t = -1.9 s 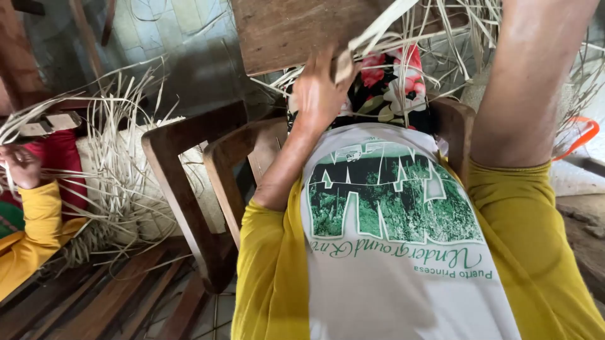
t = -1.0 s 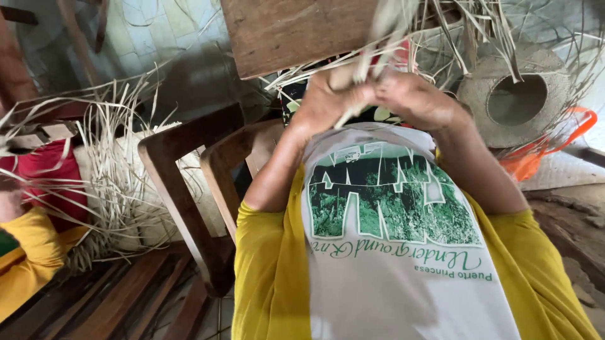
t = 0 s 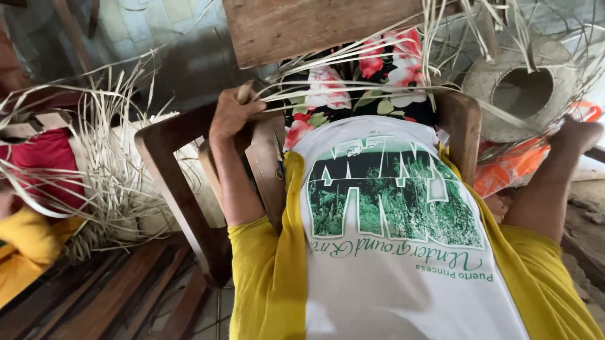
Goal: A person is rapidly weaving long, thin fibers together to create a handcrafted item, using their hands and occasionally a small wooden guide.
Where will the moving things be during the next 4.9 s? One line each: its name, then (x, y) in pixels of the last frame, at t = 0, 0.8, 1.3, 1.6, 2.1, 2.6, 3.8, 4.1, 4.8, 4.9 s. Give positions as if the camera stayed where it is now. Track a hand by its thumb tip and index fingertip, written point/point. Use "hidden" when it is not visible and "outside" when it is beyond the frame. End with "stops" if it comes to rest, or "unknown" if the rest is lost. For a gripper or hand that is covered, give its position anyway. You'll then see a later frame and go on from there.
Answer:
flat wooden stick: (245, 96) (279, 83) (326, 95) (325, 101) (326, 101) (341, 73) stops
bunch of pale fiber strips: (378, 90) (363, 52) (295, 65) stops
bunch of pale fiber strips: hidden hidden hidden hidden (436, 14) (376, 22) (361, 34) stops
left hand: (266, 104)/(258, 107) (283, 73)/(281, 59) (339, 78)/(353, 53) (328, 96)/(361, 67) (332, 99)/(367, 75) (368, 60)/(370, 62) (360, 57)/(359, 54) (362, 65)/(359, 64) (361, 63)/(360, 56) (362, 64)/(363, 57)
right hand: (550, 122)/(567, 129) (390, 298)/(375, 285) (469, 30)/(461, 43) (429, 38)/(441, 53) outside outside/(374, 12) (370, 77)/(360, 84) (367, 83)/(354, 95) (368, 70)/(366, 72) (366, 75)/(361, 78)

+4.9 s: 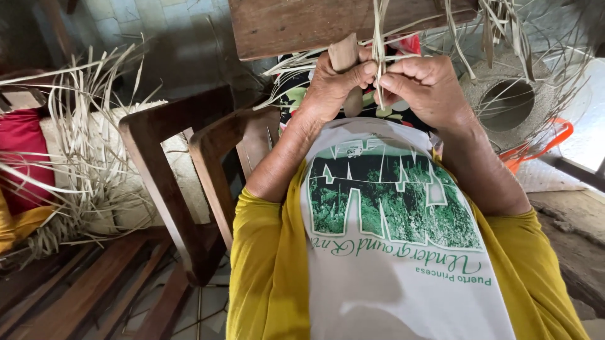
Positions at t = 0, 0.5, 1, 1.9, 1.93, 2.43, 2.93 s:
flat wooden stick: (348, 74) (351, 78) (349, 66) (356, 66) (357, 66) (359, 69) (353, 69)
bunch of pale fiber strips: (378, 40) (376, 40) (378, 33) (367, 26) (367, 25) (373, 29) (365, 14)
left hand: (373, 68)/(374, 61) (371, 68)/(371, 61) (381, 65)/(348, 79) (389, 61)/(388, 63) (389, 61)/(389, 64) (392, 66)/(388, 70) (390, 57)/(382, 60)
right hand: (378, 79)/(372, 82) (374, 93)/(376, 85) (384, 73)/(381, 75) (389, 62)/(392, 78) (391, 62)/(392, 72) (393, 69)/(384, 82) (385, 79)/(384, 86)

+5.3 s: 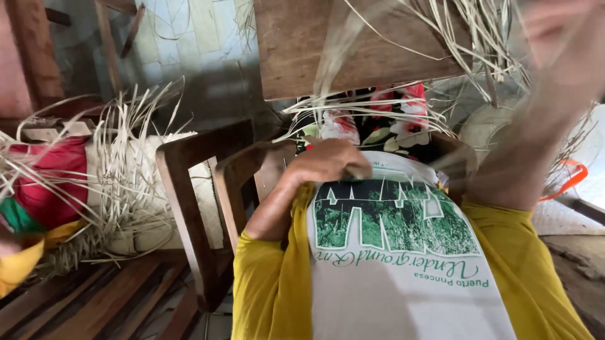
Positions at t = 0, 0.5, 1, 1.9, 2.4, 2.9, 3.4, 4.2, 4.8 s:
flat wooden stick: (354, 172) (210, 106) (170, 66) (334, 100) (257, 71) (302, 127) (369, 75) (384, 73) (353, 51)
bunch of pale fiber strips: (333, 57) (193, 85) (117, 14) (322, 56) (335, 77) (341, 62) (303, 61) (307, 62) (372, 99)
left hand: (348, 169)/(368, 174) (185, 88)/(186, 90) (170, 36)/(153, 32) (358, 81)/(358, 92) (252, 45)/(249, 41) (289, 92)/(308, 109) (383, 79)/(385, 64) (397, 58)/(380, 81) (365, 37)/(349, 61)
right hand: (565, 6)/(584, 13) outside/(439, 9) unknown

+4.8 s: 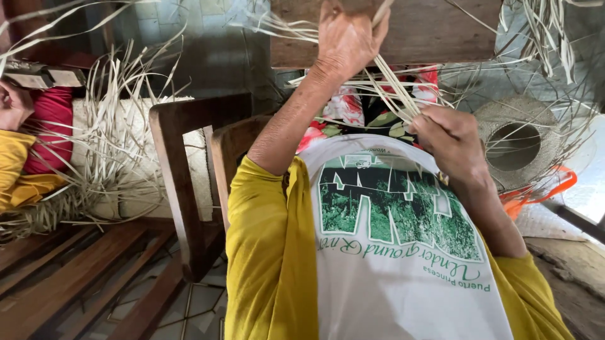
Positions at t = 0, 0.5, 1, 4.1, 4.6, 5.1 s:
flat wooden stick: (372, 26) (393, 45) (421, 69) hidden (402, 90) (379, 47)
bunch of pale fiber strips: (388, 80) (388, 86) (339, 36) (361, 90) (323, 50) (391, 102)
left hand: (388, 12)/(367, 38) outside (444, 75)/(415, 101) unknown
right hand: (414, 120)/(425, 146) (471, 166)/(476, 191) (419, 95)/(427, 112) (429, 171)/(447, 198) (406, 111)/(418, 127) (401, 146)/(406, 161)

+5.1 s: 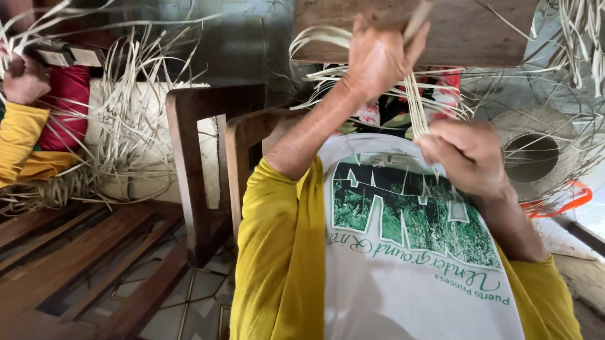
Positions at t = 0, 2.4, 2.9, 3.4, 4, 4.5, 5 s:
flat wooden stick: (405, 38) hidden (413, 61) (316, 20) (433, 113) (318, 11) (341, 31)
bunch of pale fiber strips: (413, 94) (389, 53) (338, 43) (400, 109) (355, 51) (387, 92) (393, 75)
left hand: (426, 30)/(413, 42) outside/(348, 9) (386, 28)/(427, 27) outside/(315, 12) (455, 115)/(459, 97) outside (373, 17)/(369, 20)
right hand: (421, 139)/(425, 155) (428, 114)/(431, 136) (411, 106)/(407, 121) (486, 208)/(485, 188) (457, 109)/(452, 118) (421, 148)/(430, 177) (427, 123)/(429, 140)

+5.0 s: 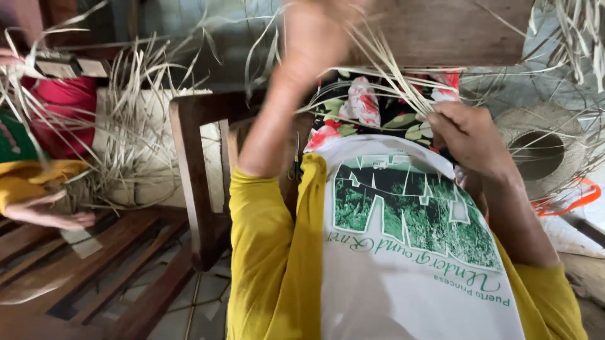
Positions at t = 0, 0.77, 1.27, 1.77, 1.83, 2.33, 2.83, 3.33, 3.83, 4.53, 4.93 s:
flat wooden stick: (340, 29) (378, 61) (332, 50) (393, 68) (400, 70) (392, 85) (329, 12) (372, 93) (368, 98) (363, 96) (355, 93)
bunch of pale fiber strips: (392, 71) (406, 116) (457, 128) (411, 77) (406, 89) (407, 91) (403, 55) (367, 46) (375, 50) (369, 47) (362, 45)
left hand: (370, 13)/(367, 16) (396, 43)/(382, 75) (345, 29)/(334, 57) (407, 61)/(404, 48) (417, 69)/(417, 38) (424, 64)/(397, 89) outside (401, 83)/(394, 85) (394, 89)/(388, 84) (388, 85)/(379, 88) (378, 81)/(375, 84)
right hand: (427, 119)/(430, 136) (428, 158)/(428, 153) (558, 191)/(545, 200) (442, 89)/(432, 64) (417, 88)/(407, 79) (409, 100)/(402, 109) (443, 90)/(435, 105) (404, 91)/(397, 95) (405, 88)/(399, 97) (399, 90)/(393, 95) (388, 87)/(381, 95)

